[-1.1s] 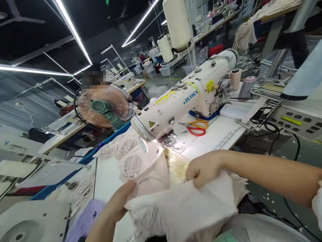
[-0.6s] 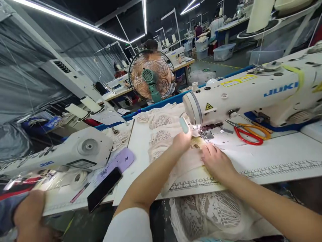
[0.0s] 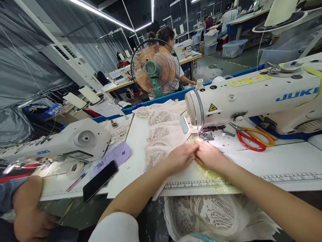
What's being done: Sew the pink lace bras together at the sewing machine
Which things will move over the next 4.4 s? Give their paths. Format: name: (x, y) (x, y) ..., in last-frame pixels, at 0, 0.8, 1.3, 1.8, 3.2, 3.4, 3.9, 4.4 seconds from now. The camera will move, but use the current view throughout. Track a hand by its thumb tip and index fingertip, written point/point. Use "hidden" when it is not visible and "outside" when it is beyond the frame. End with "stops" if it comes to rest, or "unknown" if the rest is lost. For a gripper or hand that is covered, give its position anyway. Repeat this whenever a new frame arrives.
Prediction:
left hand: (195, 155)/(199, 148) (200, 150)/(196, 148) (203, 148)/(200, 143) (205, 150)/(202, 144) (204, 147)/(199, 143) (202, 144)/(197, 141) (204, 149)/(200, 152) (199, 142)/(198, 145)
right hand: (196, 156)/(194, 152) (206, 167)/(205, 159) (206, 167)/(204, 160) (207, 167)/(204, 161) (208, 164)/(206, 157) stops

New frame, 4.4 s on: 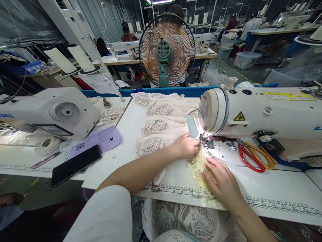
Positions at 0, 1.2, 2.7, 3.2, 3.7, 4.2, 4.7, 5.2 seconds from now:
pale pink lace bra: (162, 138) (170, 112) stops
pale pink lace bra: (181, 218) (189, 230) (208, 208) (161, 156) (166, 165) (167, 163) (168, 155) (168, 157)
left hand: (199, 147)/(195, 150) outside/(186, 240) unknown
right hand: (205, 173)/(204, 165) (222, 239)/(220, 219) (235, 219)/(236, 219) (195, 153)/(194, 153) (179, 163)/(179, 159) (206, 181)/(216, 184) (208, 182)/(205, 166) (206, 193)/(199, 193)

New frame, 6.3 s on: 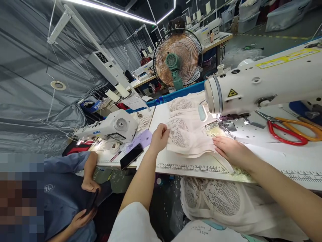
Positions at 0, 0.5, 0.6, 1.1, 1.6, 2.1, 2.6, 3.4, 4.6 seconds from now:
pale pink lace bra: (189, 138) (185, 135) (186, 136) (186, 132) (185, 132) (184, 130) (185, 129) (185, 130) (186, 127)
left hand: (168, 130)/(166, 132) (194, 131)/(196, 134) (212, 139)/(215, 141) (223, 138)/(218, 134) (222, 136)/(217, 132) (219, 134)/(216, 128) (211, 140)/(212, 141) (218, 146)/(219, 141) (214, 132)/(212, 132)
right hand: (215, 146)/(211, 143) (217, 142)/(215, 137) (218, 142)/(215, 136) (226, 159)/(223, 154) (225, 161)/(220, 155) (224, 160)/(220, 154) (218, 161)/(211, 159) (229, 146)/(226, 143) (230, 145)/(226, 145)

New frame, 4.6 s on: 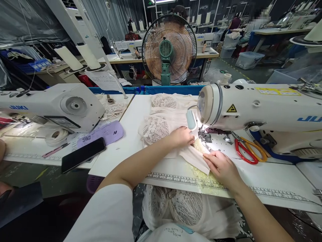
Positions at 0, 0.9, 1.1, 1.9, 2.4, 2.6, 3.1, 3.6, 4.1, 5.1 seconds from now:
pale pink lace bra: (167, 132) (168, 140) (166, 138) (166, 146) (168, 141) (165, 139) (166, 138) (166, 137) stops
left hand: (194, 142)/(191, 141) (146, 149)/(151, 139) (147, 147)/(151, 144) (171, 133)/(174, 131) (191, 129)/(189, 126) (193, 148)/(195, 142) (196, 150)/(196, 143) (198, 148)/(197, 140) stops
right hand: (207, 160)/(202, 157) (209, 172)/(201, 172) (211, 170)/(208, 174) (189, 160)/(191, 157) (187, 157)/(183, 146) (187, 157)/(184, 147) (199, 164)/(196, 157) stops

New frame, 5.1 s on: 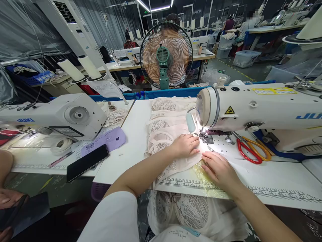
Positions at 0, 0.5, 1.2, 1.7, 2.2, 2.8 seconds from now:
pale pink lace bra: (168, 138) (168, 137) (168, 135) (167, 133) (167, 130) (166, 127)
left hand: (199, 151)/(199, 142) (199, 149)/(198, 140) (200, 155)/(201, 153) (198, 149)/(197, 150) (193, 143)/(193, 144) (164, 152)/(161, 140)
right hand: (204, 165)/(200, 159) (203, 165)/(200, 158) (205, 163)/(201, 156) (205, 163)/(201, 158) (206, 162)/(201, 159) (209, 177)/(205, 169)

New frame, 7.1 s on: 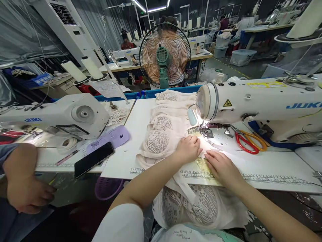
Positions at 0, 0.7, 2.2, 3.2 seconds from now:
pale pink lace bra: (169, 149) (169, 147) (171, 141) (170, 139)
left hand: (202, 149)/(198, 142) (202, 143)/(199, 136) (197, 149)/(200, 146) (194, 136)/(195, 135)

